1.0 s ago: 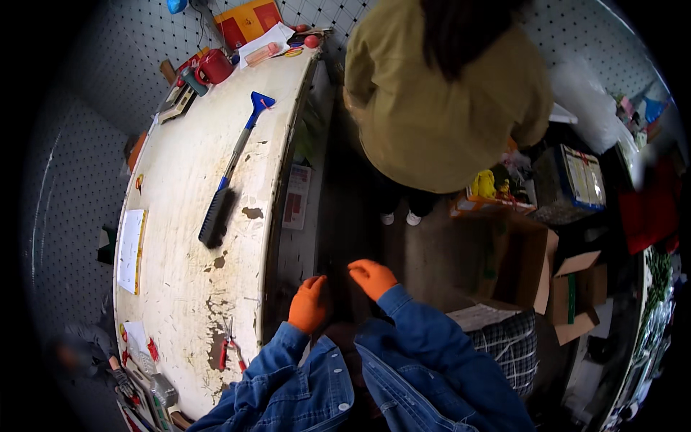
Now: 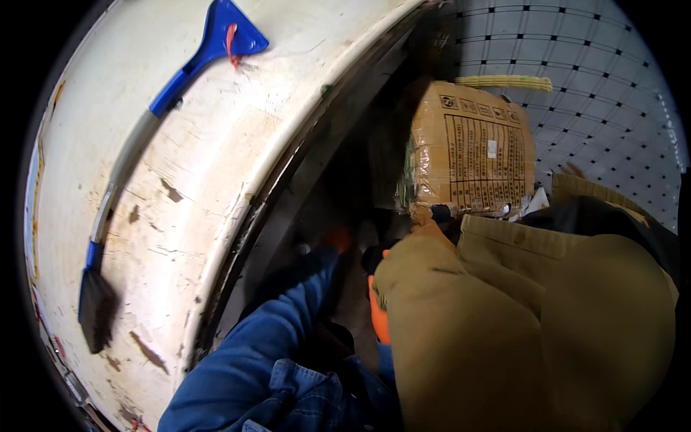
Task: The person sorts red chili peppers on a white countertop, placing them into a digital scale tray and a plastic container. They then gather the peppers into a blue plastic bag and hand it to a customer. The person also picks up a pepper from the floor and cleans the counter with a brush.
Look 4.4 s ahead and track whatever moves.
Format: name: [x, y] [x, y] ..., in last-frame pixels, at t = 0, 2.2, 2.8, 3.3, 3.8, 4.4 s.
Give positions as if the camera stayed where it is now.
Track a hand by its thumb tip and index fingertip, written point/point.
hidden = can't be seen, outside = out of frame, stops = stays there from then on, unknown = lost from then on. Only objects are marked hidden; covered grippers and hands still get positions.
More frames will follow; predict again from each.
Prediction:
blue plastic bag: hidden [356, 211] [315, 162] [326, 167] [317, 180] [313, 182]
white foam box: hidden [298, 193] [325, 196] [330, 199] stops
left hand: [347, 235]/[343, 234] [332, 204]/[326, 183] [294, 204]/[289, 196] [301, 185]/[295, 179] [295, 193]/[285, 184] [295, 198]/[286, 190]
right hand: [381, 277]/[399, 260] [380, 218]/[388, 213] [311, 182]/[310, 177] [339, 213]/[337, 204] [330, 170]/[332, 160] [316, 163]/[316, 160]

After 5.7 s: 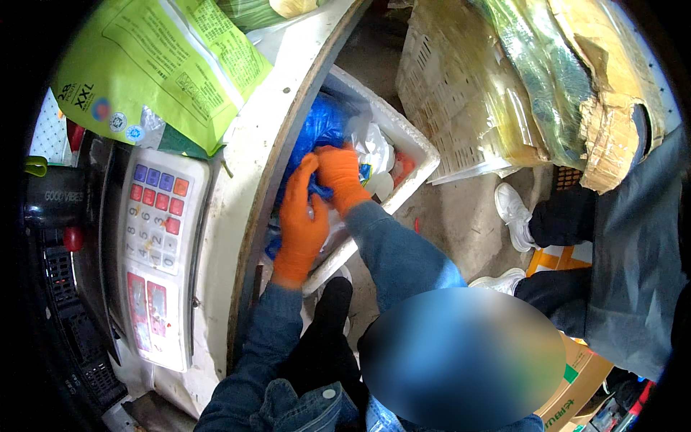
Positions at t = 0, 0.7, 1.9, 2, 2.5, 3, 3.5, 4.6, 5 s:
blue plastic bag: [318, 135] [336, 151] [346, 120] [342, 110] [344, 417] hidden outside hidden hidden
white foam box: [356, 173] [355, 173] [364, 133] [352, 103] hidden hidden hidden hidden hidden
left hand: [313, 200]/[310, 160] [339, 169]/[339, 138] [298, 244]/[281, 221] [313, 253]/[304, 231] outside/[259, 403] unknown
right hand: [320, 163]/[317, 159] [365, 192]/[360, 182] [303, 185]/[303, 185] [303, 161]/[301, 162] outside outside outside unknown

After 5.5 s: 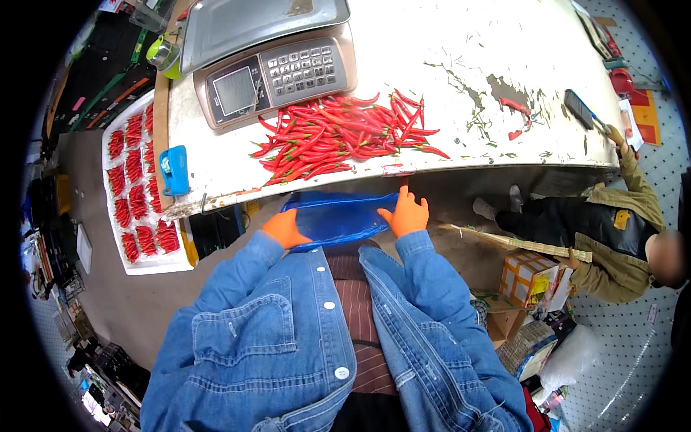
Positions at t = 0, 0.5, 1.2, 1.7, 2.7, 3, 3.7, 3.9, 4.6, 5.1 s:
blue plastic bag: [338, 217] [340, 193] [336, 199] [355, 198] [331, 204] [336, 203] [341, 203] [338, 207] [306, 217] [324, 213]
bunch of red chili peppers: [340, 135] [340, 135] [340, 135] [327, 140] [325, 136] [322, 136] [321, 124] [326, 144] [341, 130] [341, 130]
left hand: [312, 242]/[298, 218] [307, 184]/[299, 174] [306, 230]/[306, 201] [339, 214]/[342, 204] [269, 215]/[253, 211] [301, 217]/[287, 209] [306, 221]/[290, 199] [306, 223]/[290, 196] [291, 234]/[284, 211] [273, 208]/[279, 210]
right hand: [381, 209]/[404, 190] [384, 185]/[391, 168] [412, 187]/[421, 177] [347, 159]/[326, 115] [331, 151]/[298, 121] [328, 134]/[293, 116] [340, 96]/[311, 66] [331, 157]/[297, 126] [314, 213]/[307, 184] [375, 192]/[396, 170]

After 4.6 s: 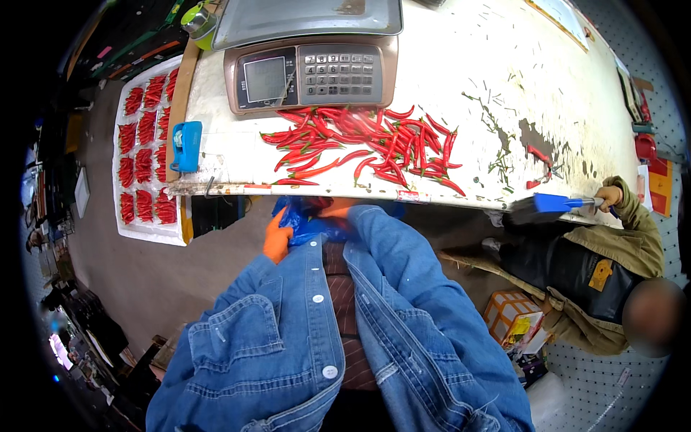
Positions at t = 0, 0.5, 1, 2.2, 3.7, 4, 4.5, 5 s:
blue plastic bag: [311, 221] [328, 221] [348, 212] [354, 225] [477, 94] [483, 113] [476, 94] [476, 94]
bunch of red chili peppers: [362, 146] [362, 146] [362, 146] [345, 145] [521, 102] [456, 114] [484, 108] [484, 108]
left hand: [292, 233]/[289, 209] [278, 203]/[284, 206] [298, 192]/[307, 191] [331, 201]/[338, 203] [492, 26]/[488, 41] [493, 44]/[490, 62] [409, 134]/[423, 115] [402, 154]/[415, 142]
right hand: [319, 217]/[317, 186] [383, 209]/[409, 192] [397, 202]/[394, 205] [373, 160]/[365, 134] [519, 105]/[527, 88] [460, 100]/[455, 97] [432, 181]/[458, 169] [415, 183]/[430, 165]

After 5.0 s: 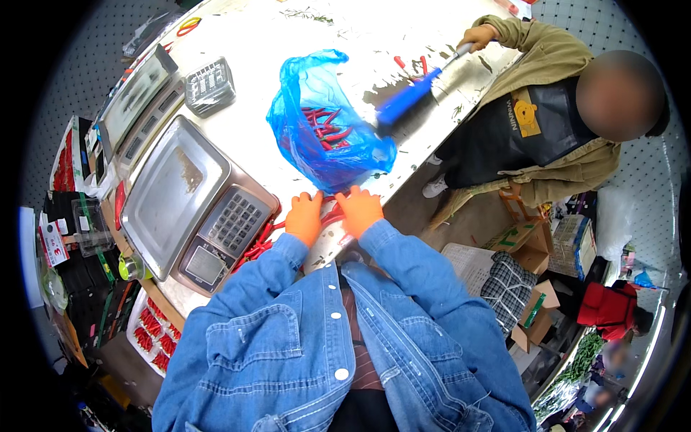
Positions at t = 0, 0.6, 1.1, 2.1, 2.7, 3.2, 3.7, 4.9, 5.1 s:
bunch of red chili peppers: [324, 130] [324, 130] [304, 129] [307, 128] [307, 132] [312, 125] [306, 139] stops
digital scale with steel tray: [194, 205] [194, 205] [194, 205] [194, 205] [194, 205] [194, 205] [194, 205] [167, 202] [171, 204]
left hand: [319, 214]/[318, 197] [321, 213]/[320, 201] [285, 140]/[271, 129] [294, 272]/[267, 244] [313, 177]/[307, 157] [301, 149]/[291, 133] [301, 263]/[273, 250] [268, 209]/[269, 205] [275, 204]/[276, 203]
right hand: [347, 220]/[342, 199] [323, 209]/[320, 198] [329, 134]/[328, 112] [298, 258]/[266, 237] [315, 189]/[297, 163] [312, 139]/[300, 118] [299, 192]/[292, 174] [272, 214]/[261, 194] [277, 215]/[265, 204]

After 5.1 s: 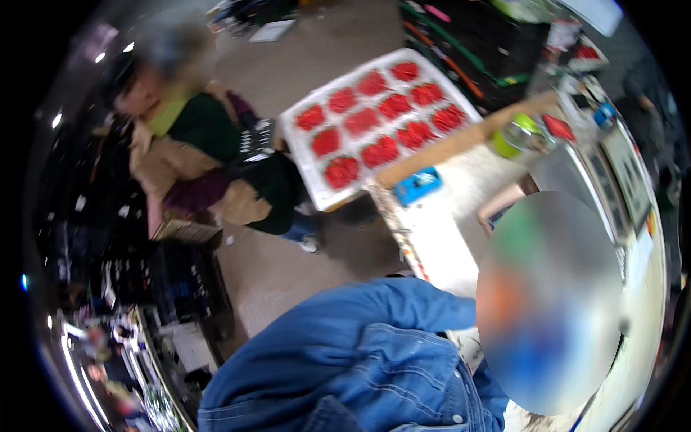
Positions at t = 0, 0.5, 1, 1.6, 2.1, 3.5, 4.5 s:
blue plastic bag: [551, 344] [551, 344] [551, 344] [551, 344] [551, 344] [551, 344] [589, 416]
bunch of red chili peppers: [546, 337] [546, 337] [546, 337] [546, 337] [546, 337] [546, 337] [584, 401]
digital scale with steel tray: [556, 205] [551, 234] stops
left hand: [511, 299]/[511, 301] [505, 285]/[510, 291] [472, 298]/[482, 295] [428, 303]/[437, 304] [434, 303]/[437, 298] [564, 360]/[570, 354] unknown
right hand: [502, 299]/[514, 290] [499, 306]/[514, 296] [461, 341]/[500, 336] [503, 340]/[516, 327] [554, 340]/[567, 332] [586, 398]/[586, 383] outside

